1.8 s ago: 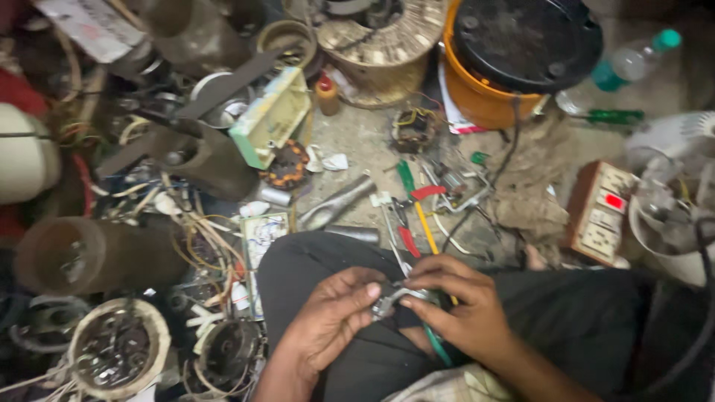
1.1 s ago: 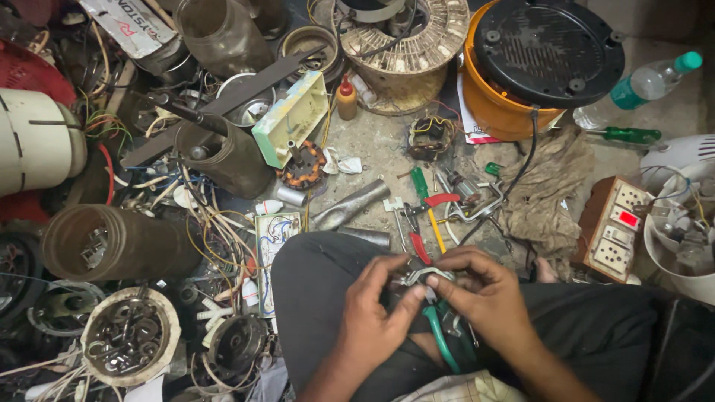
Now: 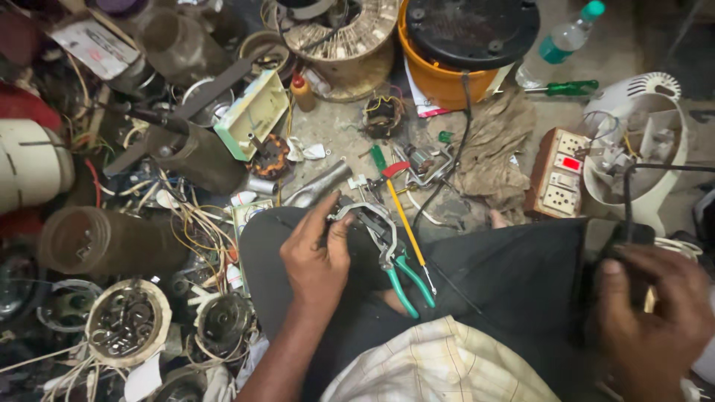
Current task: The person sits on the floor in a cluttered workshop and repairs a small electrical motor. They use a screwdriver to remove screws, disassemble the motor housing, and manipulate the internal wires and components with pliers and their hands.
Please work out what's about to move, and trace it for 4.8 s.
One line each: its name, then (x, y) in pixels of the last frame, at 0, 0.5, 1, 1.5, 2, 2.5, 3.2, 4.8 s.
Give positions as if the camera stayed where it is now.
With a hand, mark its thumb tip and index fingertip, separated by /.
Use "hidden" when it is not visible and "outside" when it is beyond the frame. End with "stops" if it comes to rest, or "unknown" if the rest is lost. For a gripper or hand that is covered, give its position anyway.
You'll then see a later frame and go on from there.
curved metal motor bracket: (364, 219) (258, 242) (268, 157) (274, 81) (279, 87) (282, 90) (284, 94) hidden
left hand: (345, 215)/(335, 193) (229, 253)/(206, 234) (238, 158)/(219, 143) (249, 82)/(228, 66) (261, 88)/(248, 74) (262, 90)/(249, 75) (265, 93)/(253, 80) (376, 116)/(368, 111)
right hand: (612, 264)/(620, 262) (519, 221)/(520, 205) (546, 228)/(545, 219) (449, 207)/(448, 195) (401, 149)/(403, 145) (463, 127)/(459, 109) (417, 151)/(419, 149) (368, 116)/(371, 110)

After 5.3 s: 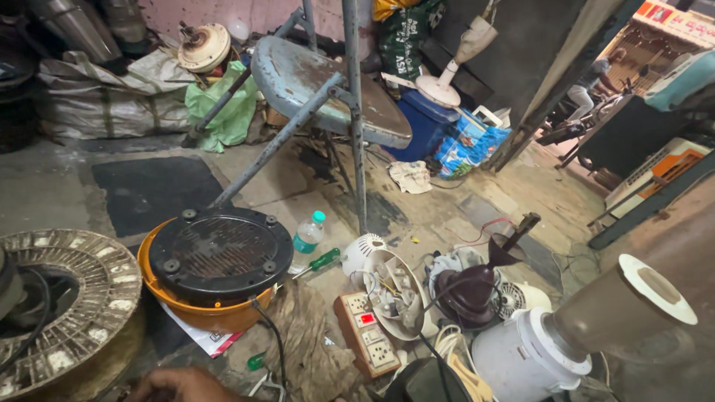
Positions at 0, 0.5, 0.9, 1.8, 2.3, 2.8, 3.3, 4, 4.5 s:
right hand: outside outside outside/(178, 400) outside outside outside outside outside outside

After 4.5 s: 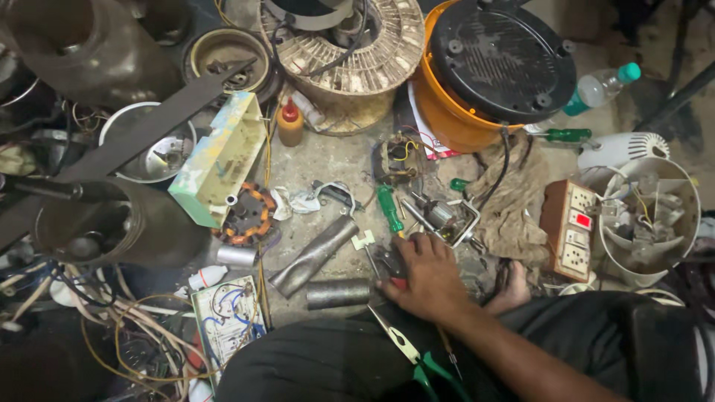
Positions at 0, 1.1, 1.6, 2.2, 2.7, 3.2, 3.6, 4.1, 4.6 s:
curved metal motor bracket: (336, 194) (336, 194) (336, 194) (346, 194) (464, 230) outside outside outside hidden
left hand: (282, 281)/(284, 278) (405, 205)/(406, 196) (333, 185)/(322, 157) (314, 182)/(316, 177) (381, 200)/(389, 175) (485, 336)/(454, 296) (601, 362)/(572, 332) (584, 384)/(580, 381) outside/(598, 394)
right hand: (382, 283)/(397, 234) (418, 208)/(399, 204) (395, 199)/(389, 198) (426, 221)/(421, 210) (421, 221)/(419, 191) (499, 271)/(478, 230) (522, 309)/(529, 275) (517, 321)/(537, 289) (508, 344)/(522, 305)

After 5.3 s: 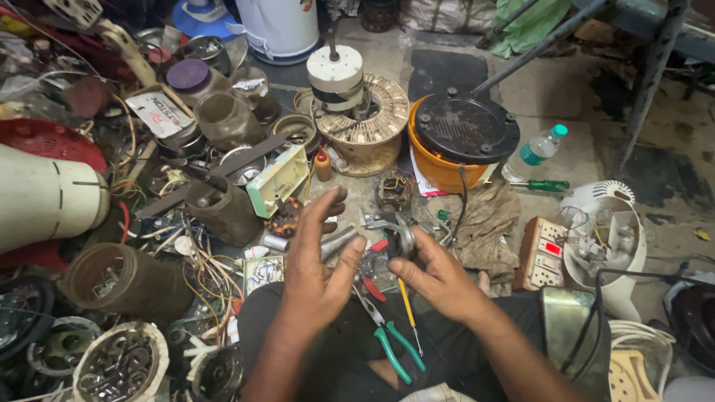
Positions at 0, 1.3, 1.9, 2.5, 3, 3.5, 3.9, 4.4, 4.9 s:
curved metal motor bracket: (393, 234) (385, 235) (388, 231) (390, 228) (396, 231) (390, 241) (374, 242) (385, 241) (383, 248)
left hand: (360, 240)/(334, 192) (384, 247)/(368, 213) (385, 247)/(374, 206) (394, 248)/(379, 207) (398, 250)/(382, 207) (392, 251)/(380, 221) (386, 244)/(372, 220) (396, 245)/(380, 219) (396, 249)/(380, 221)
right hand: (393, 265)/(392, 247) (400, 269)/(392, 253) (403, 262)/(398, 239) (404, 265)/(398, 246) (410, 264)/(403, 241) (409, 272)/(401, 244) (442, 238)/(427, 226) (433, 241)/(430, 227) (412, 250)/(420, 247)

